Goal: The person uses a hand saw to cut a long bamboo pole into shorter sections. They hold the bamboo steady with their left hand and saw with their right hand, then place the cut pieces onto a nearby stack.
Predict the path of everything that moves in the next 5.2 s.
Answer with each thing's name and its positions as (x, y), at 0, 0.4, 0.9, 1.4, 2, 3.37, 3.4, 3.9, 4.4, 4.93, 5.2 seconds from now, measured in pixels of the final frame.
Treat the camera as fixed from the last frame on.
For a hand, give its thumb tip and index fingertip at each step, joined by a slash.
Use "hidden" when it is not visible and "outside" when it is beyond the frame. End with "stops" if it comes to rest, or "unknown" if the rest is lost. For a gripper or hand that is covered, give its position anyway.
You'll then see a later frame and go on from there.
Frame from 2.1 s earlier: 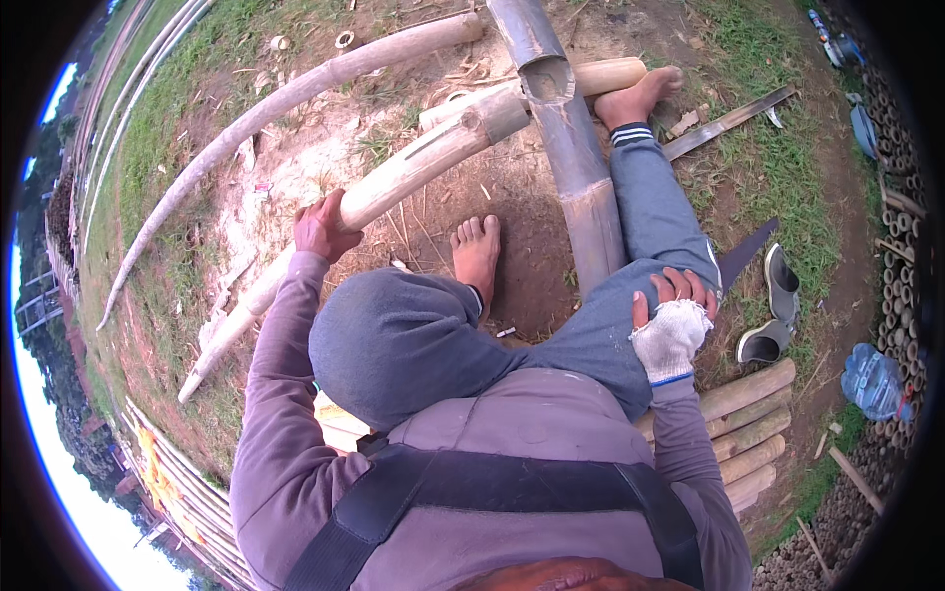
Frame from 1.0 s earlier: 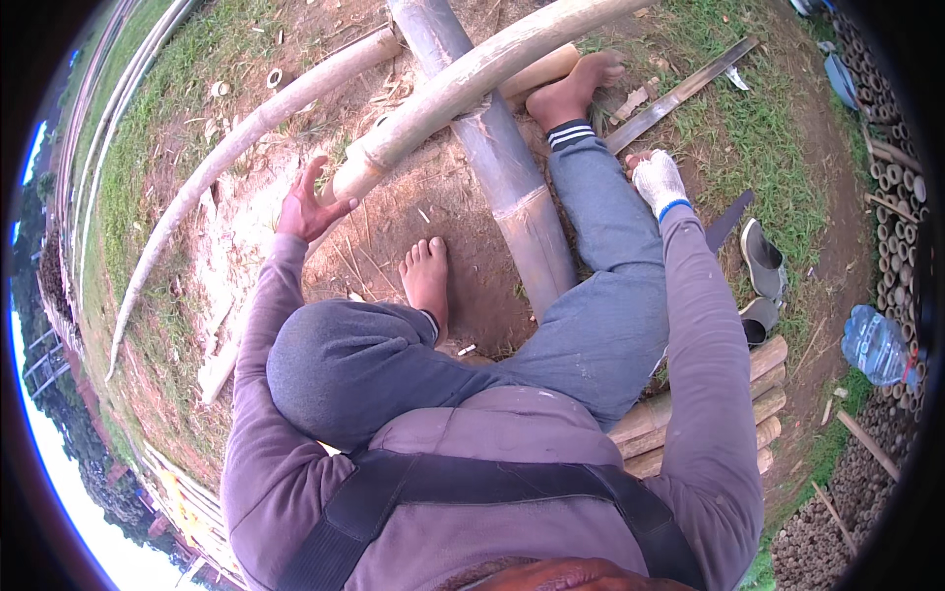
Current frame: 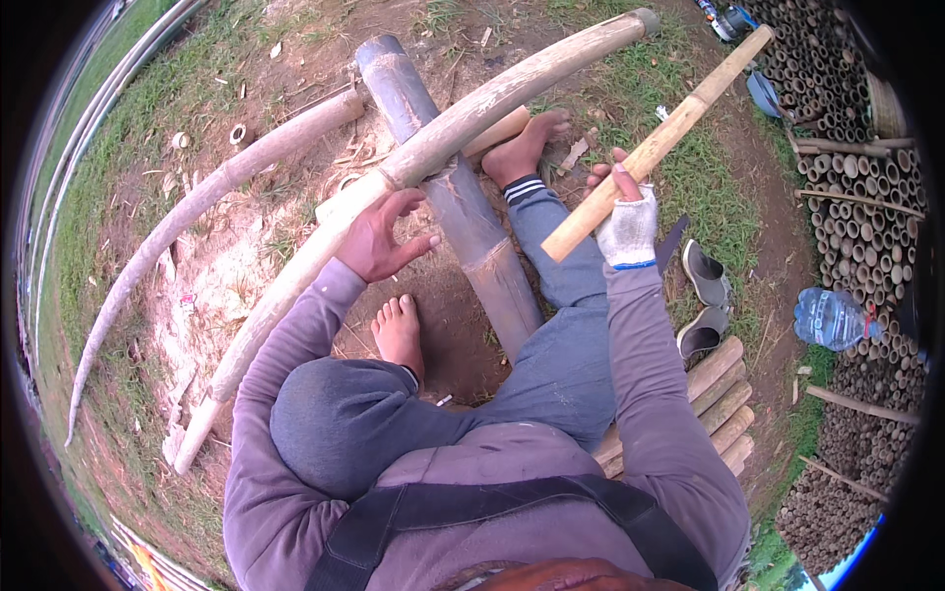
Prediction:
flat split bamboo strip: (663, 139) (547, 101) (513, 88) (504, 89) (469, 100) (388, 154) (389, 157) (392, 153) (416, 137) (675, 236) (658, 239)
hand saw with orange handle: (669, 247) (669, 247) (669, 247) (669, 247) (637, 295) (400, 315) (397, 312) (364, 261) (360, 248) (369, 269) (462, 328)
left hand: (434, 243)/(418, 189) (453, 221)/(445, 202) (401, 193)/(386, 170) (392, 193)/(383, 166) (386, 179)/(371, 158) (371, 176)/(355, 145) (371, 176)/(355, 148) (375, 177)/(357, 158) (379, 176)/(366, 149) (656, 294)/(631, 276) (591, 370)/(573, 325)
right hand: (619, 164)/(614, 153) (467, 162)/(470, 149) (633, 268)/(642, 259) (622, 328)/(626, 335) (634, 334)/(641, 344) (426, 384)/(433, 360) (420, 382)/(427, 358) (389, 327)/(402, 309) (382, 319)/(397, 305) (431, 396)/(459, 379) (473, 391)/(480, 361)

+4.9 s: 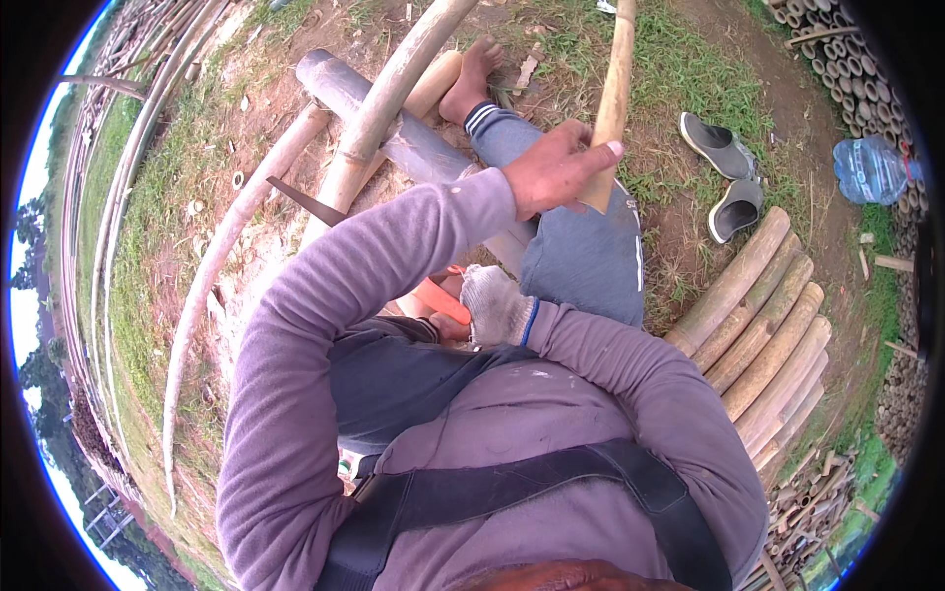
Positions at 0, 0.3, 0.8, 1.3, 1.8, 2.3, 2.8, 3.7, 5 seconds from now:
long pale bamboo pole: (344, 177) (344, 177) (323, 249) (328, 223) stops
flat split bamboo strip: (616, 89) (555, 109) stops
hand saw with orange handle: (332, 217) (420, 233) (432, 192) (419, 181) (424, 167) (418, 176) (397, 157) (388, 152) (384, 151)
left hand: (613, 150)/(593, 149) (549, 241)/(538, 211) (334, 279)/(305, 248) (348, 246)/(324, 224) (352, 240)/(326, 226) (346, 249)/(323, 240) (350, 240)/(328, 228) stops
right hand: (437, 329)/(468, 310) (470, 312)/(472, 281) (484, 271)/(493, 247) (451, 250)/(463, 212) (458, 228)/(463, 193) (464, 230)/(464, 197) (422, 200)/(419, 170) (422, 201)/(419, 172) (405, 190)/(406, 162)

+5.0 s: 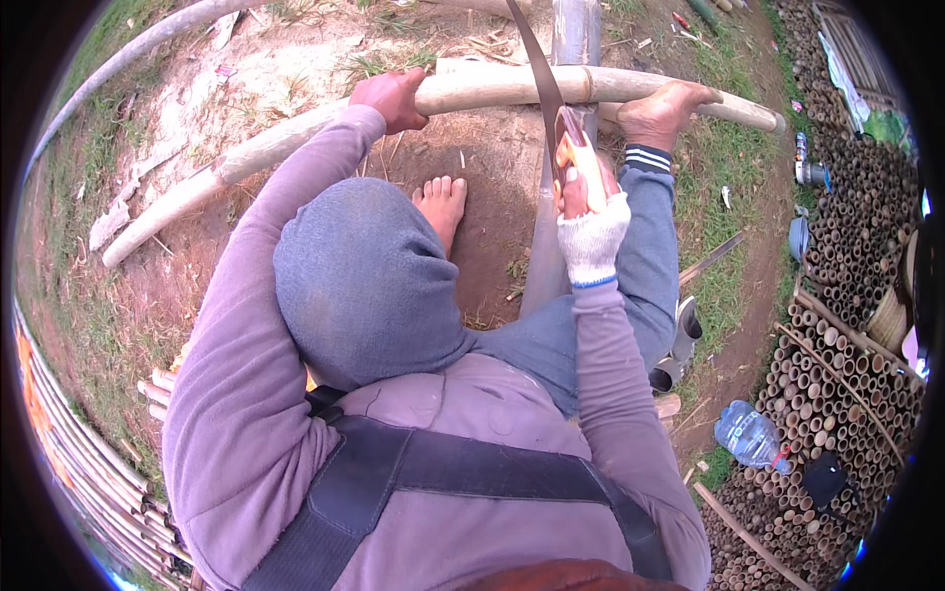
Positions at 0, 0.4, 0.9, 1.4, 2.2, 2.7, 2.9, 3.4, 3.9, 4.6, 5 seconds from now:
long pale bamboo pole: (440, 93) (437, 96) (428, 98) (431, 101) (444, 94) (434, 95) (416, 99) (426, 98) (435, 95) (420, 99) (426, 97)
hand saw with orange handle: (554, 106) (545, 85) (544, 121) (557, 172) (556, 102) (543, 82) (550, 181) (549, 144) (546, 102) (557, 196) (532, 90)
left hand: (423, 120)/(416, 88) (418, 122)/(411, 89) (410, 128)/(403, 95) (410, 128)/(405, 94) (426, 120)/(418, 88) (415, 120)/(409, 88) (398, 124)/(389, 93) (407, 124)/(399, 93) (417, 122)/(410, 90) (403, 126)/(394, 95) (408, 125)/(399, 92)
right hand: (575, 168)/(588, 149) (565, 170)/(576, 149) (566, 187)/(575, 166) (573, 260)/(585, 233) (577, 168)/(588, 150) (562, 137)/(574, 119) (572, 271)/(581, 243) (574, 215)/(583, 192) (567, 162)/(579, 143) (578, 286)/(594, 256) (543, 156)/(564, 147)

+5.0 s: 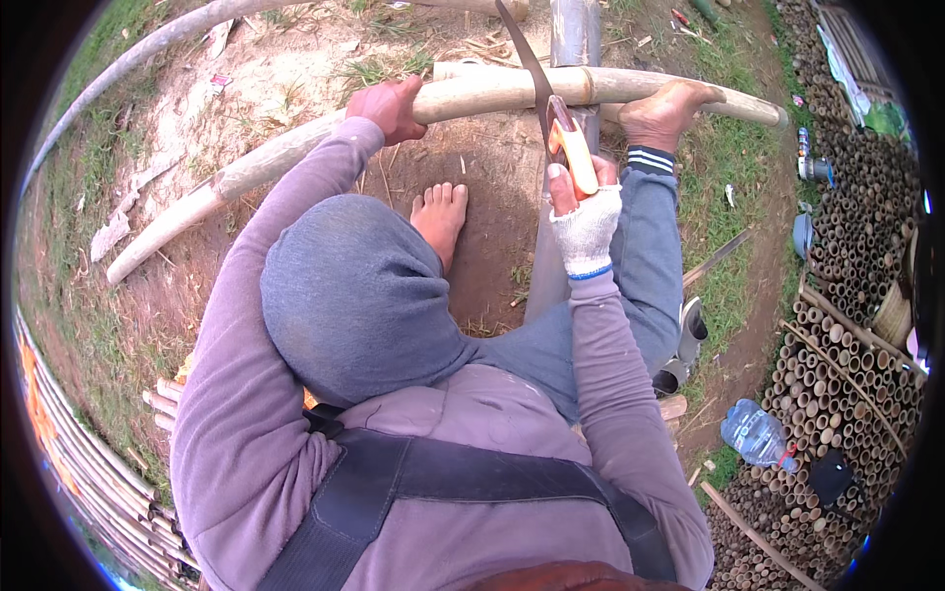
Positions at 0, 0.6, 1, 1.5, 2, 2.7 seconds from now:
hand saw with orange handle: (546, 98) (583, 205) (571, 125) (562, 92) (560, 89) (555, 132)
right hand: (556, 166)/(577, 158) (596, 302)/(607, 297) (576, 185)/(590, 189) (566, 142)/(580, 151) (558, 139)/(573, 148) (556, 200)/(572, 205)

